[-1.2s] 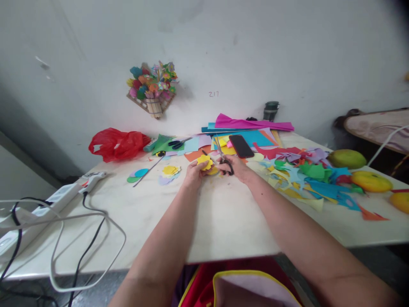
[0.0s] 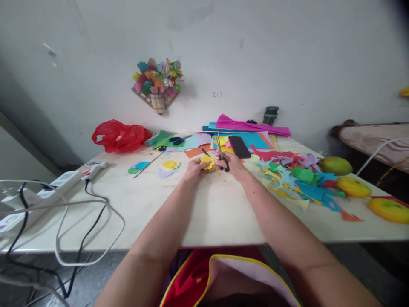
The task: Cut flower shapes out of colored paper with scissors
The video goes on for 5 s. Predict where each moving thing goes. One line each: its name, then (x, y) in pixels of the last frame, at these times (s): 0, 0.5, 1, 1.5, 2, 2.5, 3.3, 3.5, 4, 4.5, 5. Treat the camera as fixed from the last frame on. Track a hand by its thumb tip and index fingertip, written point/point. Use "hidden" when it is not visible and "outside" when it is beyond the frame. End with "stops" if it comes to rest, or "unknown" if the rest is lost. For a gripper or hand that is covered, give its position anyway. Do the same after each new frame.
black-handled scissors: (221, 154) (221, 155) (217, 164) stops
left hand: (213, 162)/(210, 161) (213, 164)/(208, 165) (209, 161)/(206, 163) (208, 160)/(204, 163) (208, 160)/(202, 163) stops
right hand: (214, 163)/(217, 157) (214, 162)/(217, 155) (211, 167)/(213, 166) (210, 171)/(215, 171) stops

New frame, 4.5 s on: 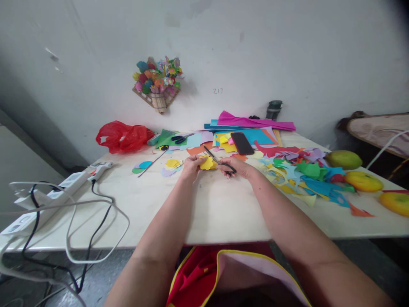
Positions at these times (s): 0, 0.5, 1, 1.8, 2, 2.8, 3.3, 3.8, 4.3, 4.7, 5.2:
yellow paper flower: (206, 162) (206, 162) (206, 159) (204, 159) (204, 159) (203, 158) stops

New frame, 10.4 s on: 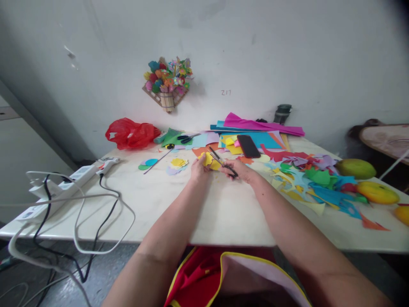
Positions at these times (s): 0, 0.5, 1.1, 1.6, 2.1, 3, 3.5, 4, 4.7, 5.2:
black-handled scissors: (222, 163) (226, 156) (229, 153) (225, 162) (225, 164) (225, 164) (225, 164) (225, 164) (225, 162) (225, 157)
yellow paper flower: (207, 159) (214, 159) (216, 161) (211, 159) (211, 160) (211, 161) (211, 160) stops
left hand: (206, 153)/(203, 155) (216, 154)/(214, 155) (222, 162)/(217, 162) (214, 158)/(213, 156) (214, 160)/(212, 158) (213, 161)/(212, 159) (213, 160)/(212, 158) (212, 160)/(212, 157) (211, 158)/(211, 156) (214, 157)/(212, 156)
right hand: (217, 173)/(222, 171) (217, 164)/(222, 159) (221, 159)/(226, 154) (221, 168)/(226, 170) (221, 170)/(227, 172) (222, 170)/(227, 171) (222, 171)/(226, 171) (222, 172)/(226, 171) (221, 168)/(227, 170) (217, 167)/(222, 162)

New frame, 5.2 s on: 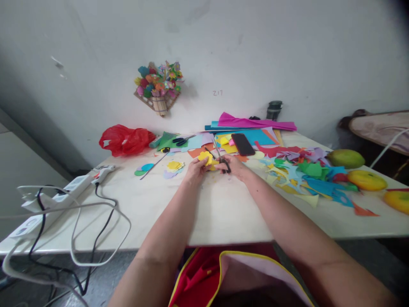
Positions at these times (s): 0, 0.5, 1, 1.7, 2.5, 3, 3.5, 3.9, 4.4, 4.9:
black-handled scissors: (220, 157) (224, 152) (227, 151) (218, 162) stops
left hand: (209, 158)/(207, 157) (216, 162)/(214, 160) (214, 161)/(211, 160) (207, 159)/(206, 157) (208, 159)/(206, 157) (208, 160)/(206, 157) (208, 160)/(207, 157) (208, 159)/(206, 157) (208, 159)/(206, 157) (206, 156)/(204, 156)
right hand: (213, 167)/(217, 162) (216, 160)/(220, 154) (218, 158)/(221, 153) (215, 171)/(220, 170) stops

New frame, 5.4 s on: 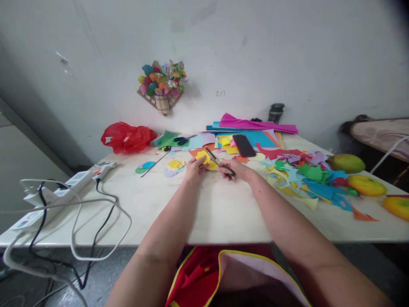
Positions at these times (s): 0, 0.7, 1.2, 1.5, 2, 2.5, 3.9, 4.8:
black-handled scissors: (219, 163) (226, 153) (229, 151) (230, 150) (229, 151) (222, 160) stops
yellow paper flower: (203, 157) (210, 159) (213, 161) (214, 160) (211, 160) (208, 159) stops
left hand: (206, 156)/(204, 156) (213, 158)/(209, 162) (219, 163)/(213, 163) (213, 159)/(212, 157) (215, 161)/(213, 161) (212, 158)/(209, 159) (207, 156)/(205, 155) (207, 157)/(206, 155)
right hand: (214, 171)/(220, 172) (218, 158)/(222, 157) (222, 152)/(223, 152) (221, 154)/(223, 153) (219, 156)/(222, 154) (214, 165)/(219, 166) (213, 166)/(218, 169) (213, 167)/(217, 169)

